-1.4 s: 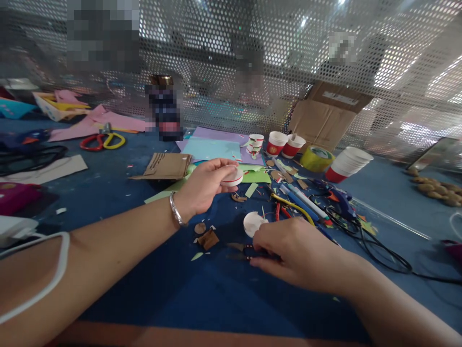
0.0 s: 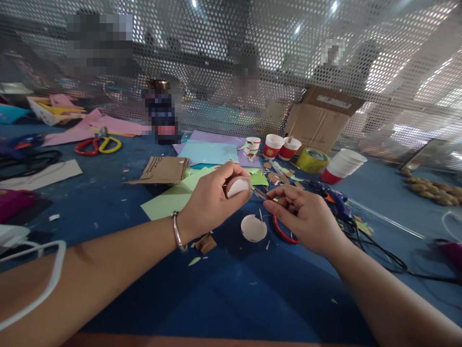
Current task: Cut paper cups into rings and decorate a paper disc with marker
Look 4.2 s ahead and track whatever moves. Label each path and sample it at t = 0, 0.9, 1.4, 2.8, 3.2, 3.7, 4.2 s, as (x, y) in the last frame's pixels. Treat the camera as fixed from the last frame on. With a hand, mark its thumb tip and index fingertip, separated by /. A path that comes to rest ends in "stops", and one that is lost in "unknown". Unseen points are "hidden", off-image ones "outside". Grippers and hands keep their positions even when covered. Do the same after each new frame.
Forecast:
white paper cup base: (238, 189) (238, 192) (236, 193) (238, 197) (237, 202) (237, 205) (244, 197)
left hand: (249, 191)/(248, 181) (254, 192)/(250, 185) (246, 193)/(246, 190) (246, 204)/(249, 201) (248, 201)/(249, 199) (252, 204)/(248, 197) (254, 190)/(243, 185)
right hand: (266, 203)/(267, 202) (268, 207)/(268, 208) (266, 208)/(269, 209) (264, 212)/(266, 214) (264, 211)/(267, 213) (266, 213)/(268, 214) (267, 209)/(270, 201)

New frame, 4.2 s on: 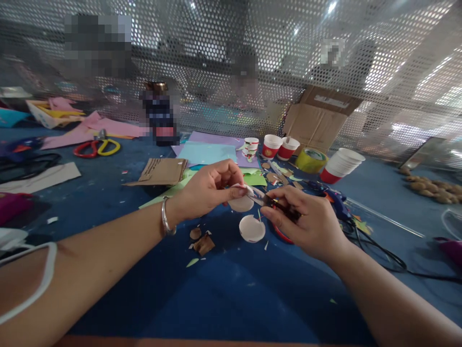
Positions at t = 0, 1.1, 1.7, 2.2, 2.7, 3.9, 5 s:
white paper cup base: (241, 198) (246, 216) (250, 199) (249, 198) (249, 203) (238, 191) (248, 205)
left hand: (251, 191)/(240, 186) (258, 210)/(255, 207) (259, 198)/(252, 190) (261, 202)/(248, 195) (261, 203)/(247, 196) (247, 186)/(243, 185) (262, 205)/(254, 203)
right hand: (265, 209)/(267, 202) (263, 210)/(266, 217) (260, 204)/(269, 211) (262, 211)/(272, 213) (264, 211)/(277, 220) (264, 201)/(281, 218) (258, 206)/(263, 211)

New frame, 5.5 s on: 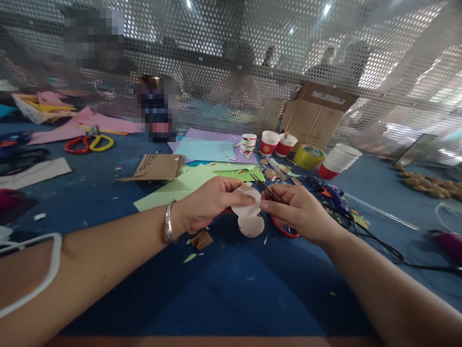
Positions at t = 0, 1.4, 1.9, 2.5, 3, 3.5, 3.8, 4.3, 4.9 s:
white paper cup base: (246, 201) (246, 190) (248, 194) (246, 195) (247, 198) (246, 196) stops
left hand: (262, 201)/(256, 200) (256, 188)/(243, 183) (259, 191)/(243, 186) (257, 190)/(242, 188) (260, 193)/(242, 190) (258, 191)/(244, 190) (260, 194)/(245, 190) (257, 190)/(244, 191) (255, 186)/(245, 188)
right hand: (257, 207)/(262, 207) (266, 195)/(277, 203) (266, 196)/(279, 206) stops

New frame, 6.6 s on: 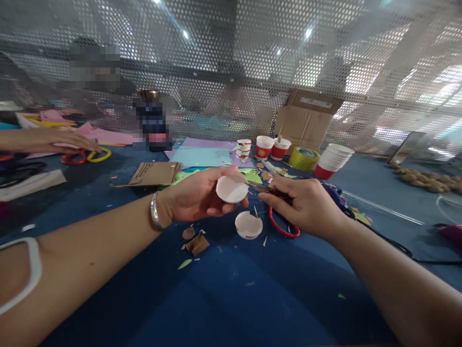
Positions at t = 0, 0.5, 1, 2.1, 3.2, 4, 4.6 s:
white paper cup base: (232, 188) (233, 185) (234, 189) (231, 194) (241, 179) (245, 185) (245, 188)
left hand: (240, 166)/(245, 189) (237, 164)/(246, 186) (247, 164)/(242, 191) (246, 167)/(241, 198) (247, 193)/(248, 169) (252, 198)/(254, 177) (252, 199)/(255, 182)

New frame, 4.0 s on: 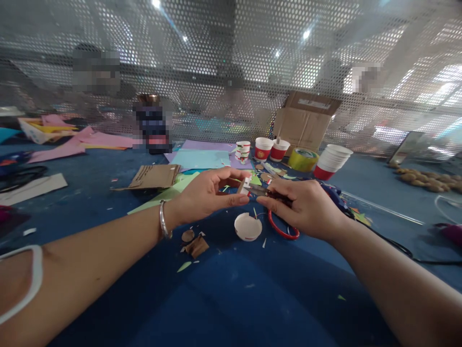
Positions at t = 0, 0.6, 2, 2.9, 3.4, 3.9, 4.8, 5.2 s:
white paper cup base: (244, 187) (244, 190) (244, 204) (233, 178) (235, 180) (235, 180) (231, 182) (230, 188)
dark-handled thread snips: (269, 194) (268, 195) (265, 191) (264, 197) (262, 199) (262, 200) (267, 192) (265, 194)
left hand: (251, 200)/(253, 178) (251, 201)/(254, 184) (248, 181)/(253, 199) (241, 195)/(234, 167) (242, 197)/(237, 169) (244, 197)/(237, 171) (234, 181)/(235, 187) (237, 190)/(235, 192)
right hand: (260, 200)/(283, 207) (259, 200)/(280, 208) (256, 197)/(260, 200) (250, 197)/(264, 209) (251, 199)/(265, 213) (251, 200)/(266, 215) (254, 194)/(277, 207) (254, 198)/(278, 208)

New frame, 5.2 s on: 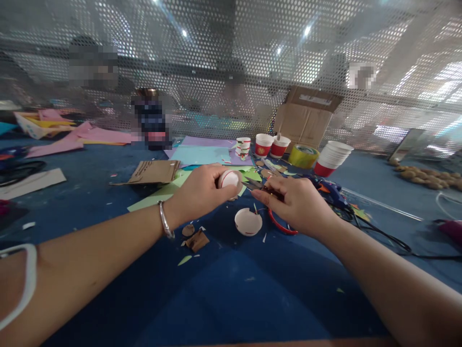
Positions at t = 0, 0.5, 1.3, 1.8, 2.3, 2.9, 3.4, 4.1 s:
white paper cup base: (230, 183) (230, 183) (226, 184) (234, 191) (240, 203) (237, 208) (240, 189) (241, 186)
dark-handled thread snips: (266, 189) (264, 190) (263, 193) (266, 180) (260, 190) (262, 194) (270, 180) (266, 188)
left hand: (237, 185)/(235, 187) (240, 186)/(228, 194) (239, 185)/(236, 191) (250, 194)/(241, 199) (251, 208)/(248, 209) (254, 215)/(250, 205) (254, 186)/(244, 186) (251, 190)/(241, 189)
right hand: (254, 193)/(278, 203) (254, 193)/(277, 206) (253, 196)/(276, 209) (256, 187)/(272, 196) (252, 203)/(255, 205) (251, 208)/(257, 209) (256, 184)/(266, 194) (253, 192)/(266, 200)

